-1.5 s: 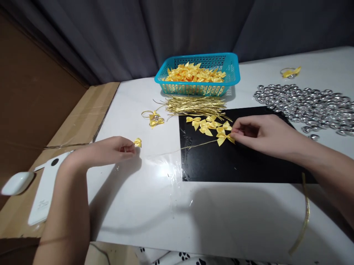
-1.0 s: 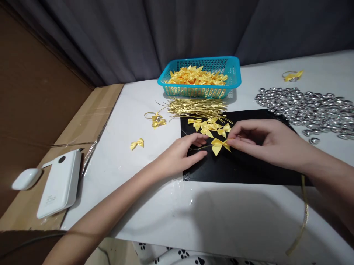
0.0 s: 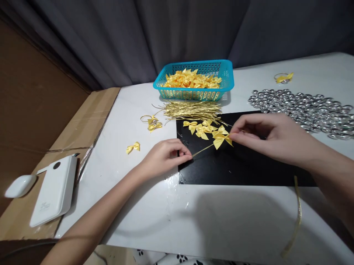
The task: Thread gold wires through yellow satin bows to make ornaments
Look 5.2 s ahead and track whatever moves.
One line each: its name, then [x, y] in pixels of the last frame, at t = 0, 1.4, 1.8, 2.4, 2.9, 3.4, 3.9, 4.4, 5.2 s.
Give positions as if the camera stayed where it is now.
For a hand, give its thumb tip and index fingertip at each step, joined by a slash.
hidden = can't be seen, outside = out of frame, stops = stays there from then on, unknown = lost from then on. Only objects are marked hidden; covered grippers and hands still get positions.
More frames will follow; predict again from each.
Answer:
yellow satin bow: [222, 138] [234, 131] [231, 135] [228, 138] [219, 144] [215, 145] [227, 137] [237, 147] [229, 153]
thin gold wire: [204, 149] [191, 136] [190, 135] [195, 140] [191, 145] [189, 148] [205, 142] [211, 147] [243, 144]
left hand: [191, 156]/[191, 159] [146, 143]/[140, 152] [133, 128]/[133, 131] [151, 139]/[137, 150] [133, 126]/[137, 123] [151, 138]/[151, 123] [154, 143]/[156, 145] [161, 141]/[164, 137] [243, 155]/[243, 159]
right hand: [228, 138]/[235, 141] [239, 128]/[245, 130] [232, 132]/[241, 135] [231, 136]/[239, 137] [221, 145]/[229, 145] [219, 143]/[222, 143] [246, 117]/[237, 114] [238, 120]/[231, 117] [253, 110]/[257, 98]

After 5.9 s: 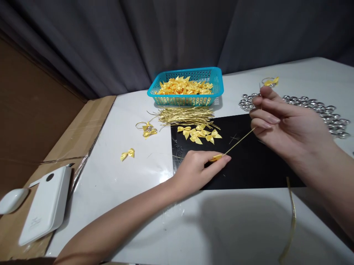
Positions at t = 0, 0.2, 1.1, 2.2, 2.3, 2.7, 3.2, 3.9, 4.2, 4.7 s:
yellow satin bow: [217, 158] [217, 158] [203, 160] [198, 154] [197, 153] [196, 152] [202, 145] [209, 138] [215, 133] [213, 136]
thin gold wire: [240, 141] [243, 139] [232, 138] [200, 145] [198, 144] [202, 150] [208, 159] [196, 147] [202, 151] [188, 150]
left hand: [229, 160]/[231, 165] [228, 159]/[232, 164] [207, 150]/[218, 161] [197, 142]/[208, 147] [196, 141]/[206, 143] [199, 144]/[207, 147] [194, 154]/[191, 148] [188, 154]/[190, 156] [194, 164]/[189, 174] [177, 161]/[167, 170]
right hand: [258, 104]/[256, 93] [266, 99]/[267, 86] [261, 103]/[263, 93] [206, 139]/[217, 153] [202, 143]/[212, 154] [195, 157]/[199, 160] [202, 143]/[203, 147] [207, 138]/[204, 142] [218, 132]/[216, 136] [210, 135]/[215, 138]

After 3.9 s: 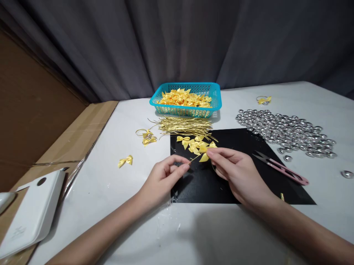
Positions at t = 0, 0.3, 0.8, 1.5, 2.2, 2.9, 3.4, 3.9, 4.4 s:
yellow satin bow: [207, 151] [213, 147] [211, 149] [237, 134] [232, 141] [221, 149] [213, 150] [213, 151] [212, 154]
thin gold wire: [195, 158] [200, 164] [186, 162] [188, 153] [186, 152] [209, 153] [220, 151] [206, 163] [201, 168]
left hand: [187, 166]/[188, 167] [192, 175]/[187, 186] [175, 172]/[164, 180] [163, 165]/[149, 174] [145, 166]/[138, 174] [215, 156]/[213, 154] [216, 154]/[212, 151] [211, 153]/[208, 156] [208, 156]/[203, 163]
right hand: [205, 151]/[202, 154] [216, 146]/[214, 149] [208, 148]/[213, 151] [239, 130]/[244, 136] [231, 132]/[235, 138] [219, 141]/[221, 149] [214, 144]/[215, 149] [214, 146]/[219, 152] [214, 151]/[219, 155]

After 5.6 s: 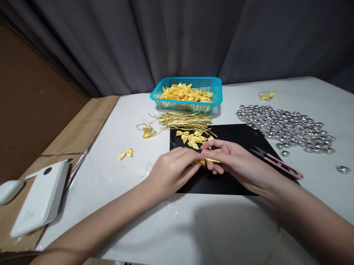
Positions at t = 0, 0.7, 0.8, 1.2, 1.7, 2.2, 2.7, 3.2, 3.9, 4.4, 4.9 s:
yellow satin bow: [204, 160] [190, 152] [191, 153] [197, 157] [197, 158] [201, 165] [189, 149] [190, 152] [182, 151] [190, 158] [193, 161]
thin gold wire: [210, 160] [189, 166] [190, 167] [191, 171] [208, 160] [194, 172] [185, 167] [188, 169] [181, 170] [190, 180] [191, 181]
left hand: [201, 164]/[210, 161] [187, 152]/[186, 153] [189, 154]/[188, 155] [195, 159]/[195, 158] [195, 158]/[194, 161] [200, 164]/[197, 166] [191, 150]/[183, 156] [190, 153]/[186, 158] [186, 149]/[178, 157] [191, 157]/[186, 163] [193, 161]/[189, 168]
right hand: [199, 149]/[201, 150] [195, 161]/[197, 152] [196, 159]/[197, 154] [204, 163]/[201, 163] [220, 164]/[223, 168] [217, 155]/[219, 160] [184, 176]/[190, 171] [186, 175]/[185, 180] [179, 181]/[182, 196] [196, 169]/[194, 163] [199, 169]/[194, 167]

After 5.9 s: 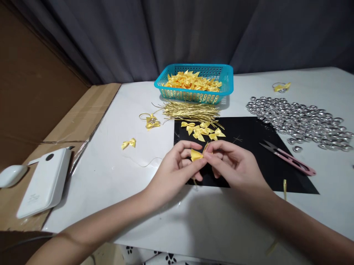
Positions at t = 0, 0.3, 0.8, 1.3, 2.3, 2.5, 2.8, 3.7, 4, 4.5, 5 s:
yellow satin bow: [197, 155] [200, 154] [216, 136] [229, 130] [232, 147] [228, 148] [225, 149] [220, 157] [219, 161] [219, 161] [223, 159]
thin gold wire: [195, 182] [207, 147] [213, 161] [221, 165] [234, 178] [232, 178] [229, 176] [226, 175] stops
silver heart bead: hidden hidden hidden hidden [296, 142] [295, 135] [248, 133] [229, 148] [229, 150] [228, 152] [226, 154]
left hand: [207, 158]/[201, 150] [205, 159]/[202, 154] [209, 177]/[213, 198] outside [237, 150]/[226, 148] [233, 152]/[225, 143] [223, 150]/[225, 147] [223, 154]/[218, 159] [221, 157]/[214, 162] [222, 157]/[215, 162] [228, 158]/[223, 161]
right hand: [202, 154]/[206, 157] [204, 151]/[208, 153] [220, 132]/[224, 135] [232, 122]/[233, 127] [293, 144]/[292, 142] [289, 138]/[295, 136] [257, 126]/[255, 127] [231, 149]/[226, 145] [230, 151]/[228, 148] [229, 153]/[233, 148] [228, 151]/[227, 150]

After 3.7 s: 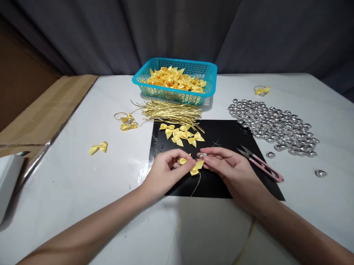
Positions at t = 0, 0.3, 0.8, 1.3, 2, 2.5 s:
yellow satin bow: [193, 166] [191, 169] [192, 170] [195, 168] [193, 160] [188, 158]
thin gold wire: [196, 186] [196, 188] [196, 188] [195, 189] [192, 190] [187, 194]
silver heart bead: [202, 156] [202, 158] [200, 161] [198, 162] [191, 165] [191, 166]
left hand: [196, 163]/[192, 167] [193, 165]/[187, 171] [195, 165]/[188, 171] [200, 167]/[196, 170] [188, 164]/[195, 154] [190, 170]/[192, 151]
right hand: [203, 158]/[202, 151] [202, 161]/[202, 155] [200, 163]/[206, 155] [200, 160]/[201, 158] [206, 162]/[205, 166] [199, 163]/[194, 165]

